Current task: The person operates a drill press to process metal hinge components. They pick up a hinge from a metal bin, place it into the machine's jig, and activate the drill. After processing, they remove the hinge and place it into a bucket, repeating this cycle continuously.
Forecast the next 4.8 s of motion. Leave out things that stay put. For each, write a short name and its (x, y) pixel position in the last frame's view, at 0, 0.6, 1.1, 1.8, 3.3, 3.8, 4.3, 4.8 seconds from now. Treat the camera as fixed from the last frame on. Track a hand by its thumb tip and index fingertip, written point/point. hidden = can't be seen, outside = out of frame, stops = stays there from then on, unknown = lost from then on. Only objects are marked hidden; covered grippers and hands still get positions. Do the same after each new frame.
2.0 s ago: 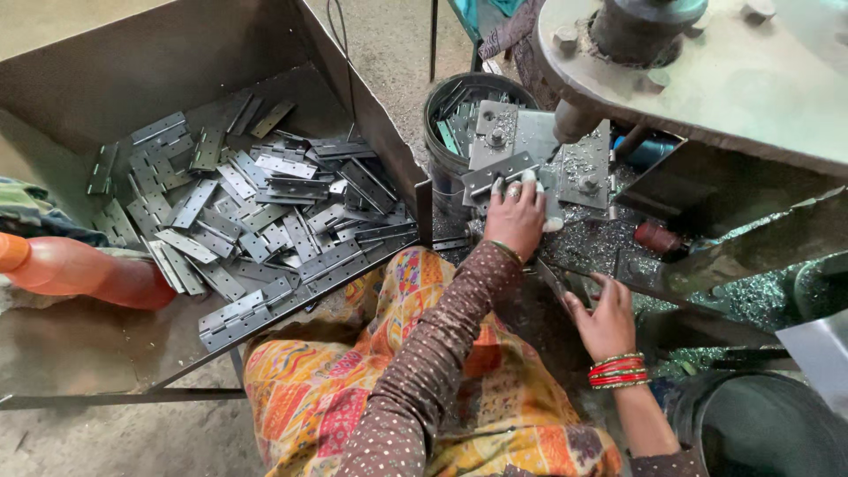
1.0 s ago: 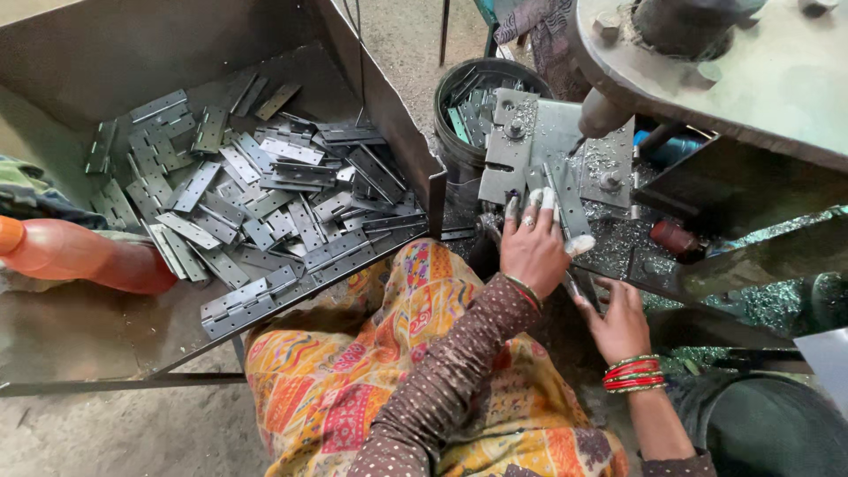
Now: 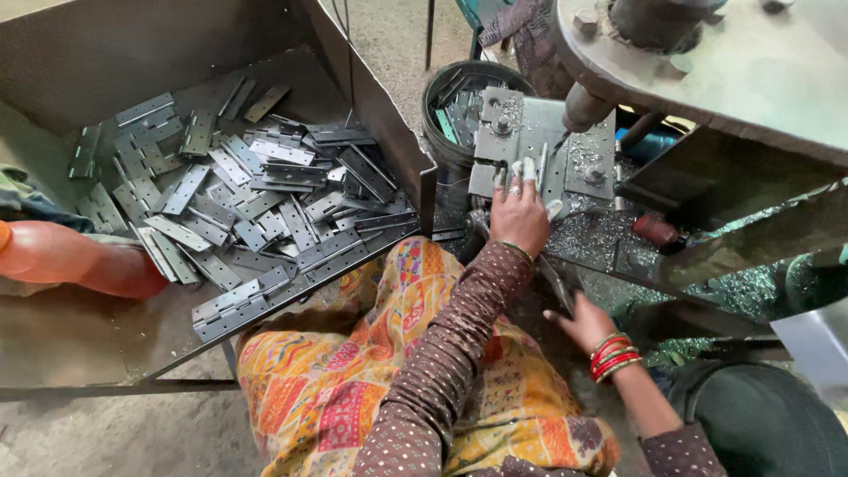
steel hinge: (543, 172) (536, 170) (529, 156) (529, 156) (534, 155) (539, 139) (544, 123) (541, 122)
metal drill press lever: (556, 285) (549, 289) (551, 289) (547, 248) (543, 296) (545, 296) (550, 291) (566, 264)
left hand: (539, 201)/(529, 181) (533, 208)/(526, 192) (574, 349)/(561, 308) (538, 317)/(546, 291) (532, 192)/(524, 174) (533, 181)/(528, 174) (533, 175)/(531, 174) (404, 233)/(389, 220)
right hand: (551, 312)/(578, 300) (547, 312)/(573, 299) (545, 322)/(565, 322) (537, 297)/(558, 242) (537, 320)/(557, 323) (540, 320)/(559, 316) (548, 315)/(569, 319) (577, 302)/(595, 306)

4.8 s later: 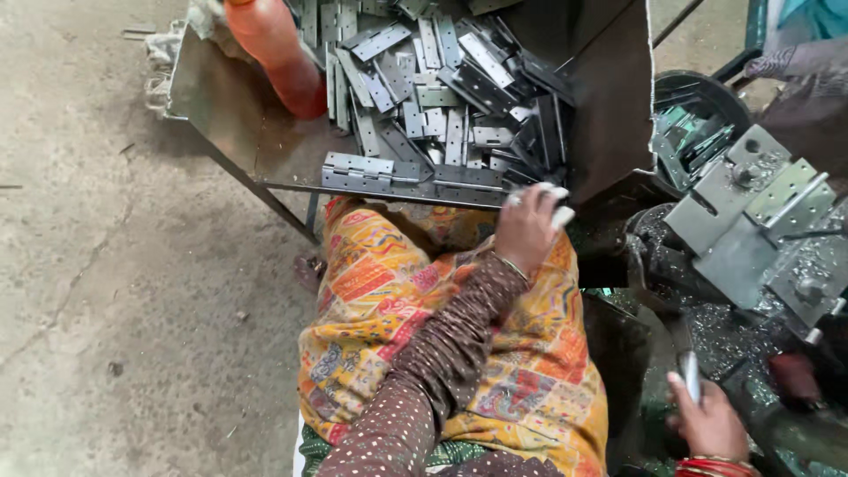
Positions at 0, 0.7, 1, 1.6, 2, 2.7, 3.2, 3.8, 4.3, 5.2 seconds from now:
steel hinge: (466, 183) (486, 184) (504, 187) (664, 238) (724, 273) (757, 265) (773, 239) (805, 216) (805, 214) (796, 216)
metal drill press lever: (681, 344) (677, 318) (673, 324) (679, 348) (681, 355) (637, 365) (670, 358) (665, 363) (675, 355) (646, 367)
left hand: (565, 217)/(559, 194) (475, 184)/(471, 164) (485, 170)/(477, 157) (628, 230)/(616, 213) (694, 302)/(683, 251) (722, 299)/(730, 272) (733, 272)/(731, 256) (752, 258)/(749, 248) (745, 256)/(735, 251) (748, 240)/(733, 240)
right hand: (669, 386)/(679, 400) (687, 356)/(703, 361) (680, 362)/(696, 361) (679, 373)/(692, 369) (684, 379)/(699, 374) (622, 382)/(651, 384) (645, 382)/(670, 396) (643, 381)/(666, 391) (653, 383)/(675, 399) (630, 384)/(649, 393)

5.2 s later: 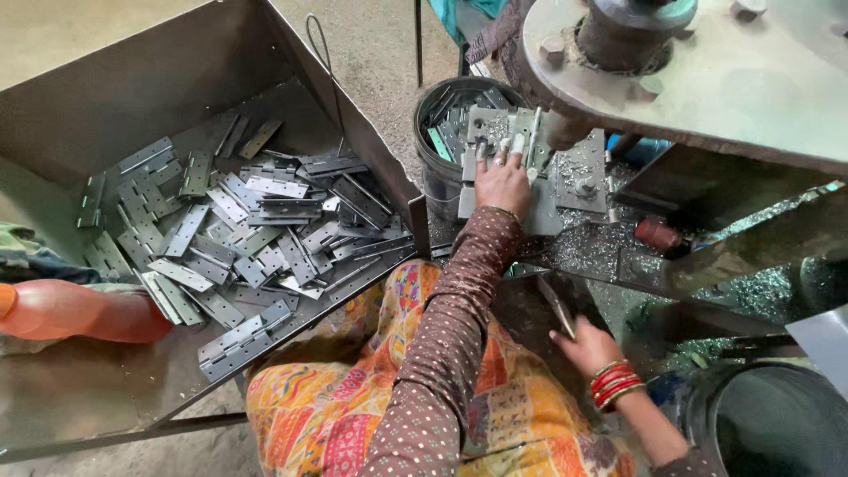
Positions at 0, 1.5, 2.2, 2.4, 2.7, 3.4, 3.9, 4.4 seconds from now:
steel hinge: (533, 138) (520, 190) (539, 187) (540, 181) (537, 182) (532, 187) (532, 158) (535, 148)
metal drill press lever: (555, 303) (574, 293) (560, 303) (560, 295) (563, 288) (551, 308) (556, 298) (563, 294)
left hand: (522, 173)/(519, 178) (531, 221)/(499, 210) (546, 219)/(529, 202) (535, 218)/(529, 203) (531, 218)/(525, 199) (532, 221)/(519, 201) (531, 193)/(522, 188) (529, 201)/(524, 194)
right hand: (554, 326)/(574, 320) (608, 290)/(627, 277) (564, 318)/(588, 298) (553, 324)/(577, 306) (557, 320)/(582, 307) (551, 328)/(568, 325) (554, 316)/(576, 315) (558, 320)/(581, 314)

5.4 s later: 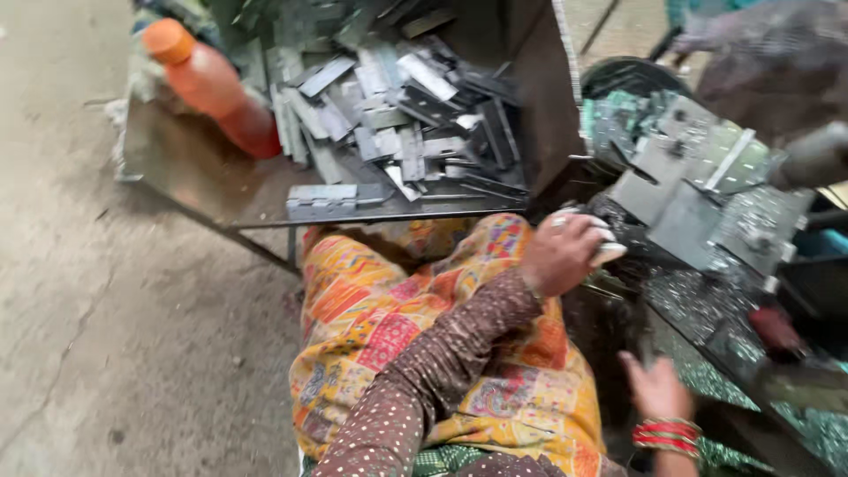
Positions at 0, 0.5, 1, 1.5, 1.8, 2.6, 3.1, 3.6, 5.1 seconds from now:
steel hinge: (413, 152) (413, 152) (416, 138) (407, 137) (409, 136) (687, 216) (693, 212) (685, 206) (703, 174)
metal drill press lever: (641, 331) (655, 299) (658, 292) (648, 290) (647, 289) (657, 322) (646, 329) (640, 323) (619, 322)
left hand: (611, 254)/(605, 237) (420, 178)/(419, 158) (427, 161)/(430, 145) (420, 144)/(418, 135) (377, 141)/(370, 119) (682, 275)/(691, 261) (669, 251)/(666, 235) (663, 250)/(659, 233) (667, 222)/(665, 212)
right hand: (627, 360)/(647, 382) (688, 331)/(707, 335) (690, 325)/(710, 329) (680, 326)/(697, 327) (671, 322)/(689, 321) (663, 339)/(678, 334) (637, 347)/(662, 342) (623, 346)/(651, 352) (600, 350)/(625, 358)

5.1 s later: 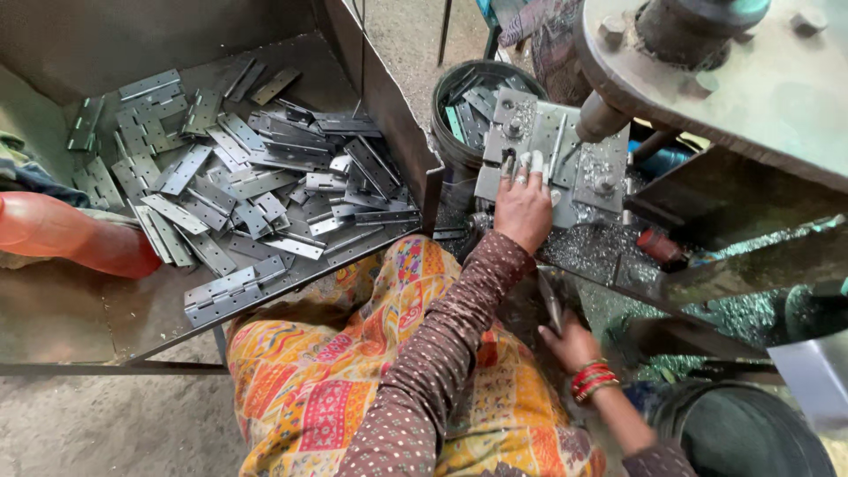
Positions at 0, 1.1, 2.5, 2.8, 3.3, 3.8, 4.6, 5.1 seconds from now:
steel hinge: (555, 148) (566, 224) (558, 179) (545, 147) (545, 167) (556, 165) stops
metal drill press lever: (549, 297) (584, 295) (561, 297) (559, 299) (571, 292) (568, 286) (565, 291) (572, 288)
left hand: (541, 200)/(538, 192) (560, 258)/(562, 242) (547, 211)/(540, 194) (541, 199)/(526, 179) (529, 194)/(523, 175) (555, 201)/(549, 188) (550, 198)/(540, 194) (551, 205)/(546, 197)
right hand: (543, 329)/(567, 327) (603, 291)/(623, 278) (557, 315)/(579, 309) (549, 325)/(574, 317) (562, 316)/(592, 307) (562, 309)/(589, 304) (558, 315)/(582, 314) (566, 317)/(593, 312)

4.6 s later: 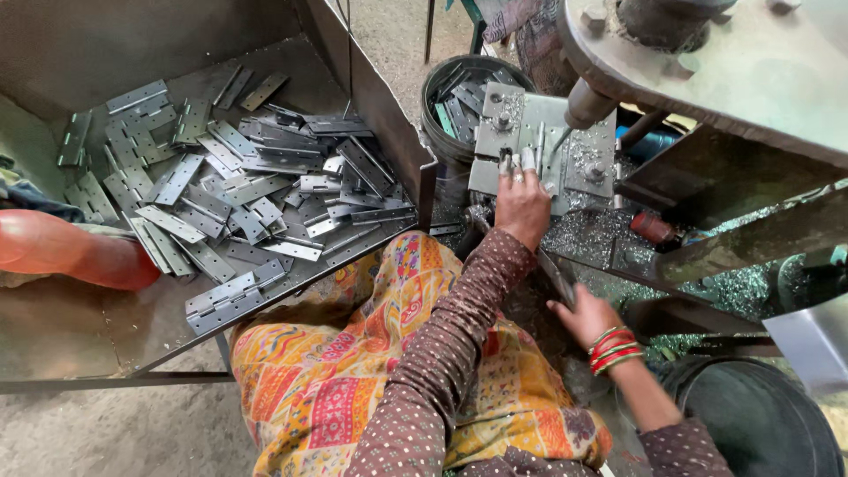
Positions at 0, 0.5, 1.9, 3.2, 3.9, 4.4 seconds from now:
steel hinge: (539, 154) (545, 154) (543, 123) (547, 122) (558, 118) (558, 118)
metal drill press lever: (556, 281) (563, 277) (547, 287) (540, 294) (565, 255) (562, 255)
left hand: (536, 190)/(527, 186) (537, 196)/(532, 189) (534, 154)/(530, 158) (538, 155)/(535, 156) (331, 239)/(321, 230) (311, 242)/(310, 233)
right hand: (550, 305)/(574, 303) (558, 306)/(585, 300) (545, 313)/(569, 305) (539, 320)/(557, 316) (598, 272)/(616, 271) (590, 271)/(604, 265)

